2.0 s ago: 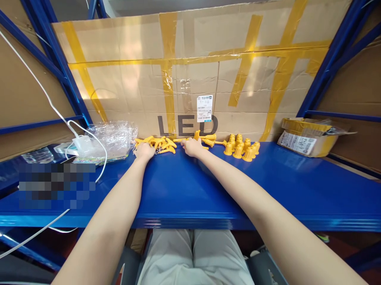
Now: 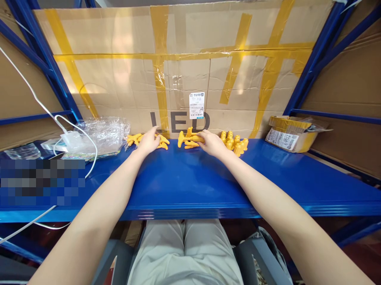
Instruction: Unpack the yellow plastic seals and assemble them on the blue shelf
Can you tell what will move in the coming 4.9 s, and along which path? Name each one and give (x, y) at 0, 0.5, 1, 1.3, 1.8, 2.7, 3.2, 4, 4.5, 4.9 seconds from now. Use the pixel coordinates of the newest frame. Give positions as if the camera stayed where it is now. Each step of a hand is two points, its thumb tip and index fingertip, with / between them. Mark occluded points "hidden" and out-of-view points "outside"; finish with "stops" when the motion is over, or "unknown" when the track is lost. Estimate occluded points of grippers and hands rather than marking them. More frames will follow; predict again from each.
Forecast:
yellow T-shaped seal handle: (181, 139) (174, 136) (177, 140) (178, 141) (178, 143) (178, 145) (177, 146) (156, 129) (144, 134) (144, 135)
yellow cone-shaped seal base: hidden hidden hidden hidden hidden hidden hidden (197, 140) (210, 134) (219, 141)
left hand: (159, 136)/(159, 127) (176, 139)/(178, 130) (178, 142)/(180, 134) (179, 144)/(181, 136) (178, 145)/(180, 137) (178, 147)/(180, 141) (178, 149)/(179, 143) (159, 138)/(161, 131) (154, 140)/(149, 132) (156, 140)/(153, 137)
right hand: (199, 142)/(195, 136) (191, 141)/(189, 136) (192, 142)/(190, 137) (192, 144)/(192, 143) (191, 146)/(192, 145) (190, 146)/(191, 148) (192, 147)/(191, 145) (196, 145)/(194, 144) (205, 137)/(207, 135) (218, 139)/(217, 136)

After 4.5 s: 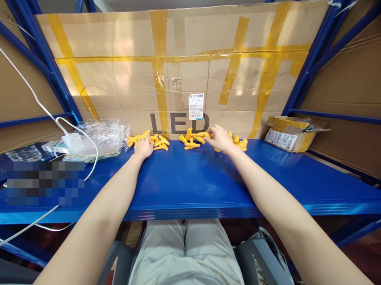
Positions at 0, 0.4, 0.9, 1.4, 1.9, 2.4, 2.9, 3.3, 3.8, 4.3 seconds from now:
yellow cone-shaped seal base: (210, 135) (218, 141) (219, 146) hidden hidden hidden hidden hidden hidden hidden
yellow T-shaped seal handle: hidden hidden hidden hidden hidden (195, 134) (191, 135) (174, 140) (181, 136) (177, 135)
yellow cone-shaped seal base: hidden hidden hidden hidden hidden (191, 133) (185, 128) (177, 123) (191, 136) (191, 133)
left hand: (154, 141)/(149, 133) (156, 141)/(153, 138) (158, 141)/(154, 138) (156, 141)/(151, 135) (153, 141)/(154, 140) (155, 141)/(153, 136) (182, 128)/(185, 138) (176, 133)/(177, 137) (178, 137)/(181, 136) (175, 139)/(178, 134)
right hand: (205, 138)/(207, 135) (217, 139)/(217, 137) (223, 148)/(218, 143) (203, 143)/(202, 140) (190, 148)/(189, 144) (200, 139)/(195, 137) (193, 136)/(185, 131) (186, 141)/(179, 135) (192, 139)/(189, 136) (196, 136)/(192, 136)

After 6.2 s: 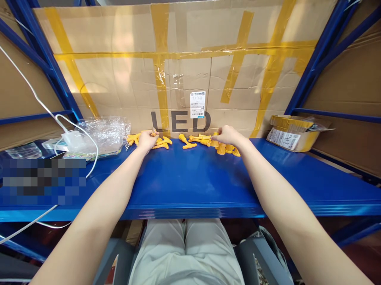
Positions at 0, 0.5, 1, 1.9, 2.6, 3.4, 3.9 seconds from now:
yellow T-shaped seal handle: (153, 133) (142, 132) (145, 133) hidden hidden hidden hidden
yellow cone-shaped seal base: (215, 139) (214, 148) (216, 148) hidden hidden hidden hidden
yellow T-shaped seal handle: (189, 146) (189, 146) (189, 146) (188, 144) (184, 137) (177, 139) (175, 140)
yellow cone-shaped seal base: (182, 138) (182, 138) (182, 138) (182, 137) (195, 123) (195, 140) (193, 140)
left hand: (158, 136)/(158, 134) (157, 141)/(151, 132) (156, 141)/(153, 133) (153, 141)/(152, 138) (185, 140)/(186, 135) (176, 141)/(177, 136) (175, 142)/(176, 138)
right hand: (212, 139)/(217, 139) (212, 148)/(215, 149) (208, 146)/(213, 144) (184, 144)/(185, 145) (186, 132)/(186, 129) (194, 143)/(194, 140) (192, 142)/(191, 139)

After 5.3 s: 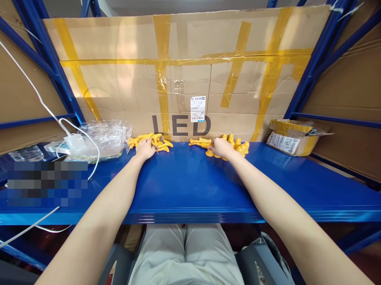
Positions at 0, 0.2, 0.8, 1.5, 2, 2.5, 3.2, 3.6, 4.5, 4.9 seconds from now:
yellow T-shaped seal handle: (192, 142) (192, 142) (192, 142) (192, 142) (186, 146) (187, 132) (176, 138) (177, 142) (176, 143) (168, 140)
yellow cone-shaped seal base: hidden hidden hidden hidden hidden (201, 138) (192, 139) (194, 142) (193, 143) (194, 140)
left hand: (153, 145)/(151, 137) (154, 143)/(153, 138) (156, 143)/(155, 136) (156, 144)/(154, 136) (157, 144)/(154, 137) (160, 138)/(157, 129) (178, 142)/(178, 130) (180, 145)/(180, 135) (177, 145)/(178, 137) (169, 144)/(169, 141)
right hand: (209, 148)/(211, 147) (209, 148)/(211, 146) (215, 146)/(214, 145) (201, 146)/(202, 143) (195, 149)/(197, 149) (200, 140)/(198, 138) (193, 142)/(189, 137) (193, 143)/(192, 141) (192, 145)/(192, 144) (197, 141)/(193, 138)

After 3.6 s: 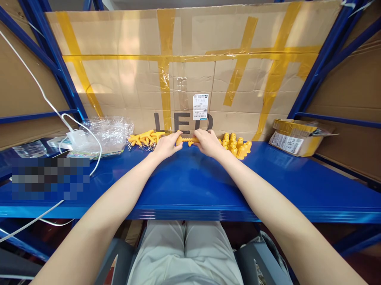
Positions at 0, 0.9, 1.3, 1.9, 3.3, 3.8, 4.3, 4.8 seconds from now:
yellow T-shaped seal handle: (179, 140) (178, 141) (169, 137) (142, 135) (148, 131) hidden hidden hidden
yellow cone-shaped seal base: (196, 140) (194, 141) (196, 138) (196, 140) (215, 150) hidden hidden hidden
left hand: (181, 143)/(181, 133) (179, 143)/(180, 134) (170, 141)/(171, 138) (150, 138)/(148, 133) (157, 141)/(151, 132) (155, 141)/(152, 132) (156, 140)/(153, 132) (154, 141)/(149, 135)
right hand: (195, 141)/(193, 139) (193, 143)/(193, 142) (199, 139)/(195, 136) (195, 143)/(193, 140) (212, 145)/(213, 141) (211, 153)/(211, 148) (203, 146)/(201, 143) (198, 147)/(197, 144)

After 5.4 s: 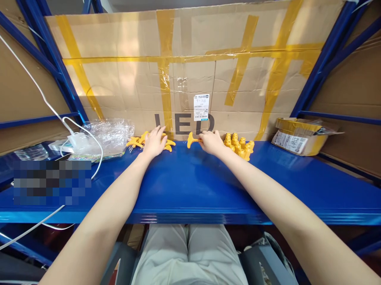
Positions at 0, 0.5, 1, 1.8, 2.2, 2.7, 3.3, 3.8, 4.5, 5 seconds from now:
yellow T-shaped seal handle: (190, 140) (181, 139) (180, 139) (182, 138) (181, 139) (174, 146) (151, 129) (144, 139) (146, 136) hidden
yellow cone-shaped seal base: (202, 141) (198, 138) (197, 139) (198, 142) (198, 141) (198, 138) (208, 139) (211, 149) (215, 151) (216, 152)
left hand: (166, 136)/(165, 128) (184, 142)/(184, 133) (181, 143)/(183, 135) (181, 143)/(184, 135) (182, 142)/(185, 137) (181, 148)/(179, 147) (156, 137)/(157, 130) (152, 140)/(150, 137) (156, 141)/(150, 136) (156, 141)/(152, 136)
right hand: (200, 141)/(199, 141) (195, 140)/(194, 138) (196, 139)/(195, 140) (196, 144)/(194, 142) (198, 142)/(196, 142) (202, 136)/(198, 137) (206, 136)/(207, 134) (212, 146)/(211, 145) (218, 144)/(215, 143) (205, 139)/(202, 134)

